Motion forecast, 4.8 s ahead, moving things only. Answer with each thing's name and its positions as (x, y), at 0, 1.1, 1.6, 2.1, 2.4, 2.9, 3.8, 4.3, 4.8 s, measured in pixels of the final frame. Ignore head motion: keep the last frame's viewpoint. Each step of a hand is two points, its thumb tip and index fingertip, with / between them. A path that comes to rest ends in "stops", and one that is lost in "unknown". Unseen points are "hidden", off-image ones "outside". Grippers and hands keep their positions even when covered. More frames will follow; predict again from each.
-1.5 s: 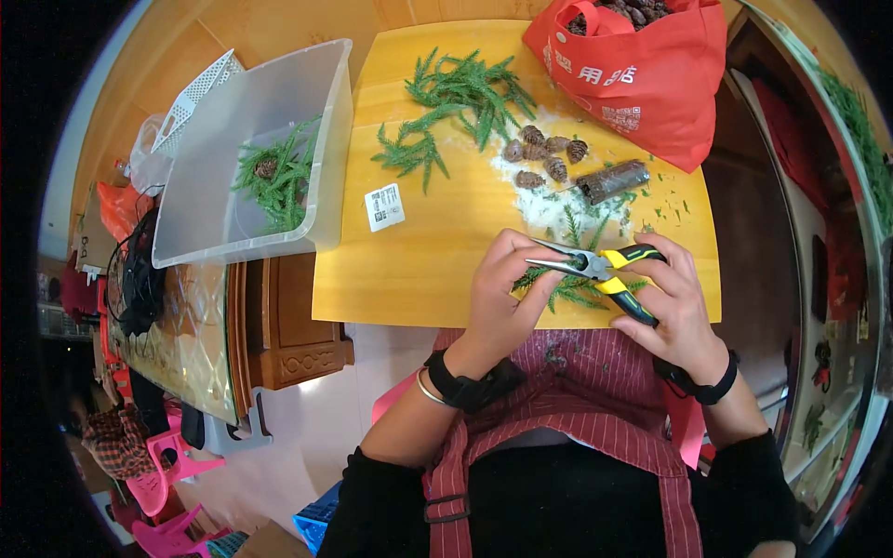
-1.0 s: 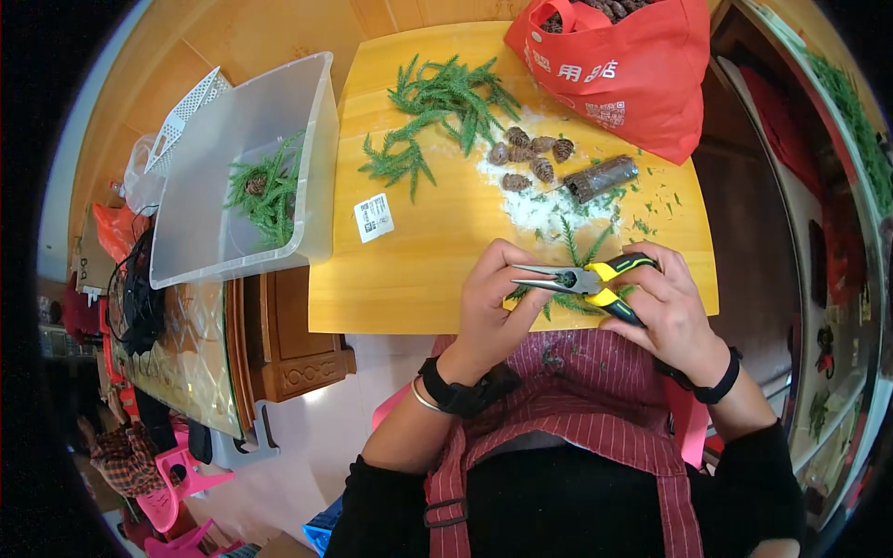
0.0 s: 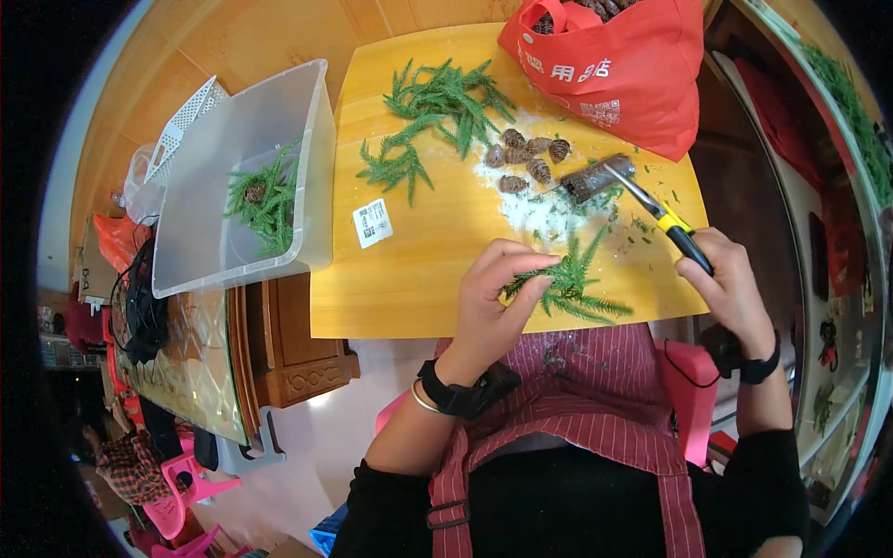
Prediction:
yellow and black needle-nose pliers: (666, 219) hidden hidden hidden (662, 248) stops
green pine sprig: (565, 283) (524, 281) (522, 311) stops
small brown pine cone: (512, 184) (512, 184) (505, 185) (514, 182) (503, 233) (528, 257) (521, 263) (529, 269) (530, 265)
left hand: (541, 281)/(548, 264) (514, 261)/(510, 247) (497, 246)/(479, 214) (498, 242)/(479, 210) (499, 246)/(486, 200) (536, 279)/(524, 241) (537, 287)/(518, 245) (551, 295)/(525, 249) (543, 286)/(530, 242)
right hand: (682, 267)/(691, 260) (568, 198)/(567, 188) (524, 184)/(524, 176) (518, 190)/(524, 169) (525, 242)/(520, 221) (629, 210)/(604, 207) (569, 259)/(560, 251) stops

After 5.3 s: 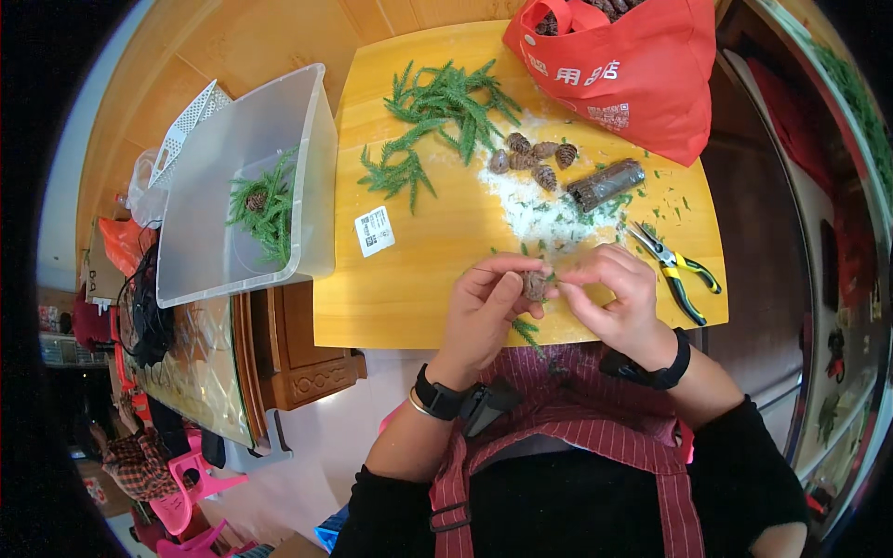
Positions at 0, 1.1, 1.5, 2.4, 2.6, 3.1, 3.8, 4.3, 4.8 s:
small brown pine cone: (533, 286) (535, 309) (541, 314) (537, 291) (541, 293) (553, 309) (554, 301) (545, 299) (555, 294)
short thin wire: hidden (557, 298) (560, 299) (532, 276) (538, 277) (555, 287) (563, 289) (560, 284) (565, 282)
left hand: (512, 276)/(534, 261) (517, 290)/(531, 294) (530, 301)/(543, 304) (549, 302)/(554, 270) (549, 304)/(560, 274) (557, 320)/(576, 300) (559, 314)/(570, 283) (555, 308)/(560, 284) (561, 306)/(567, 283)
right hand: (570, 285)/(571, 277) (571, 296)/(568, 287) (569, 300)/(569, 291) (579, 290)/(585, 279) (583, 292)/(587, 279) (568, 322)/(550, 285) (578, 302)/(559, 275) (576, 282)/(575, 276) (582, 278)/(584, 275)

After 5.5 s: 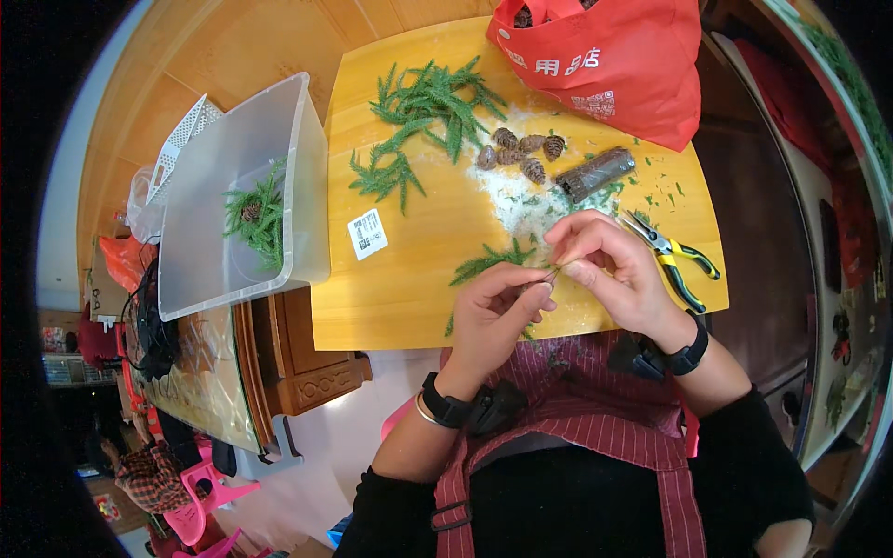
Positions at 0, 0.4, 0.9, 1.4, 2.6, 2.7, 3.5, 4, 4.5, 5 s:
left hand: (541, 294)/(547, 275) (538, 290)/(546, 271) (524, 280)/(539, 266) (525, 284)/(537, 275) (533, 291)/(541, 277) (532, 291)/(540, 277) (542, 295)/(541, 280) (542, 296)/(543, 279) (536, 294)/(535, 272) (545, 303)/(530, 277)
right hand: (568, 269)/(568, 265) (573, 270)/(568, 259) (565, 269)/(565, 229) (559, 278)/(570, 242) (568, 267)/(568, 237) (568, 266)/(571, 234) (555, 285)/(556, 274) (563, 276)/(564, 268) (564, 274)/(563, 265) (564, 284)/(568, 275)

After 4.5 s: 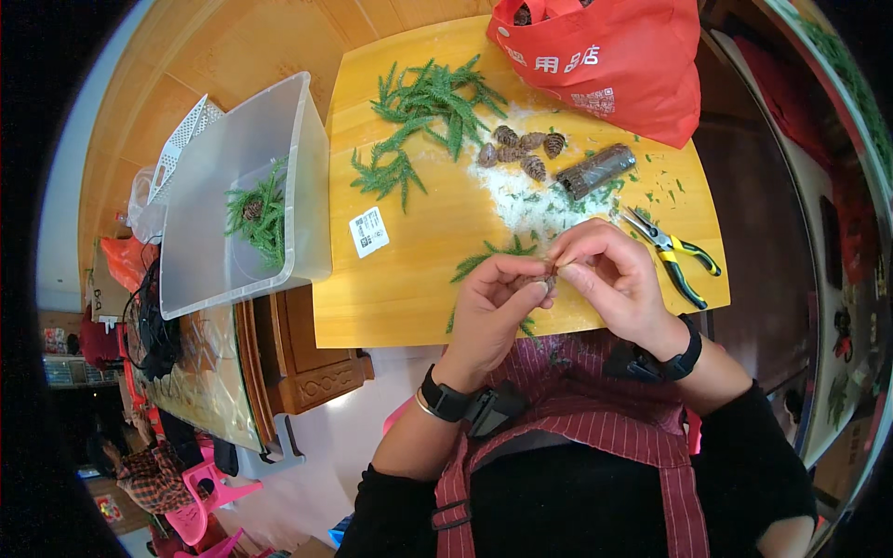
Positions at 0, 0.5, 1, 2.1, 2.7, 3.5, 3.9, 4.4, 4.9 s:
yellow and black needle-nose pliers: (666, 244) (666, 244) (666, 244) (666, 244) (666, 244) (706, 254) (678, 320) (675, 336) (683, 339)
small brown pine cone: (544, 283) (539, 286) (540, 289) (534, 285) (537, 291) (557, 320) (566, 334) (571, 347) (585, 352)
short thin wire: (551, 268) (555, 272) (550, 265) (545, 276) (548, 267) (571, 286) (583, 298) (595, 307) (615, 304)
left hand: (538, 290)/(537, 269) (548, 299)/(532, 273) (544, 304)/(528, 282) (541, 298)/(523, 279) (531, 292)/(520, 275) (541, 308)/(548, 288) (552, 324)/(554, 300) (551, 342)/(551, 323) (573, 344)/(576, 319)
right hand: (566, 270)/(565, 261) (566, 280)/(571, 270) (571, 267)/(559, 260) (557, 286)/(566, 281) (609, 295)/(620, 248) (719, 283)/(722, 287) (697, 364)/(709, 346) (691, 367)/(716, 367) (693, 382)/(717, 370)

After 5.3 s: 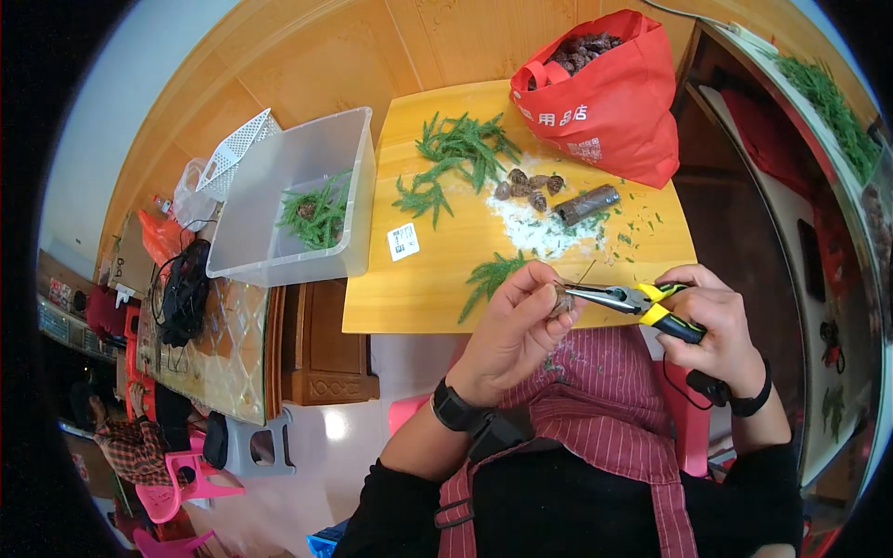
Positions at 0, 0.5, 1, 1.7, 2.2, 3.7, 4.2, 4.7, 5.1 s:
yellow and black needle-nose pliers: (646, 303) (642, 303) (642, 302) (639, 297) (636, 296) (669, 250) (652, 241) stops
green pine sprig: (493, 275) (493, 275) (493, 275) (493, 275) (493, 275) (493, 275) (493, 275) (519, 284) (518, 268)
small brown pine cone: (560, 300) (560, 303) (562, 302) (553, 282) (552, 273) (539, 266) (575, 299) (576, 262) (585, 244)
short thin wire: (580, 278) (580, 281) (582, 280) (574, 266) (572, 254) (547, 248) (584, 285) (552, 260) hidden
left hand: (547, 289)/(555, 281) (545, 290)/(554, 281) (547, 290)/(555, 285) (542, 266)/(556, 260) (539, 267)/(546, 254) (545, 274)/(534, 242) (578, 311)/(574, 288) (538, 294)/(521, 267) (524, 277)/(514, 245)
right hand: (664, 337)/(678, 324) (665, 336)/(672, 320) (664, 334)/(673, 321) (654, 328)/(671, 325) (646, 331)/(668, 327) (682, 280)/(694, 280) (661, 278)/(667, 263) (572, 262)/(562, 253) (598, 233)/(583, 228)

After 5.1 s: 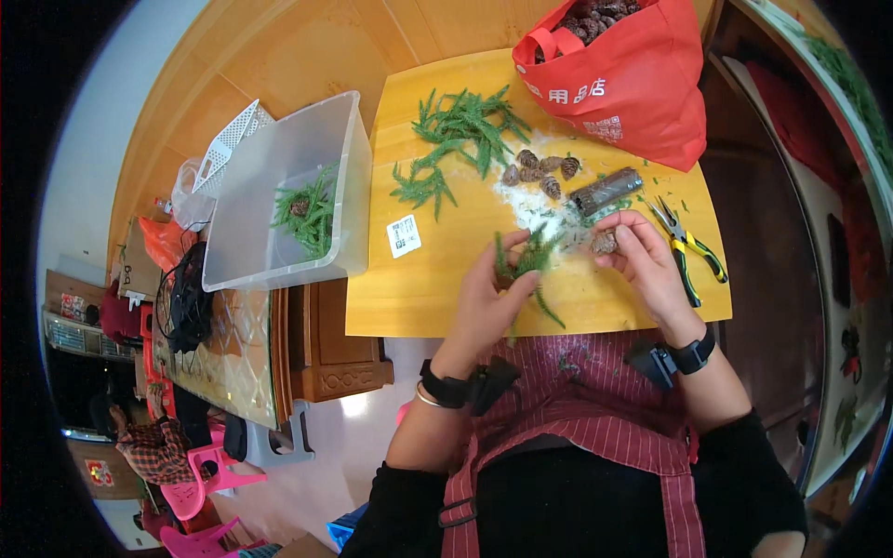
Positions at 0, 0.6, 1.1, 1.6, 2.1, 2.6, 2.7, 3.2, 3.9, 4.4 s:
green pine sprig: (529, 266) (535, 271) (524, 304) (556, 279) (548, 280) (540, 276) (535, 273) (529, 268) (539, 260) (539, 261)
small brown pine cone: (604, 243) (585, 284) (583, 304) (598, 292) (615, 279) (603, 285) (598, 296) (581, 297) (578, 291) (570, 289)
short thin wire: hidden hidden hidden hidden (632, 270) (616, 277) (605, 287) hidden hidden hidden
left hand: (536, 280)/(524, 243) (544, 285)/(538, 252) (534, 288)/(549, 265) (552, 299)/(547, 289) (554, 300)/(550, 285) (554, 292)/(543, 282) (549, 289)/(537, 279) (549, 288)/(537, 274) (549, 289)/(539, 271) (551, 290)/(547, 274)
right hand: (619, 231)/(602, 224) (585, 282)/(574, 283) (586, 291)/(574, 296) (612, 244)/(597, 250) (618, 280)/(608, 274) (606, 291)/(598, 281) (602, 294)/(593, 283) (583, 294)/(574, 290) (578, 293)/(569, 280) (569, 304)/(576, 277)

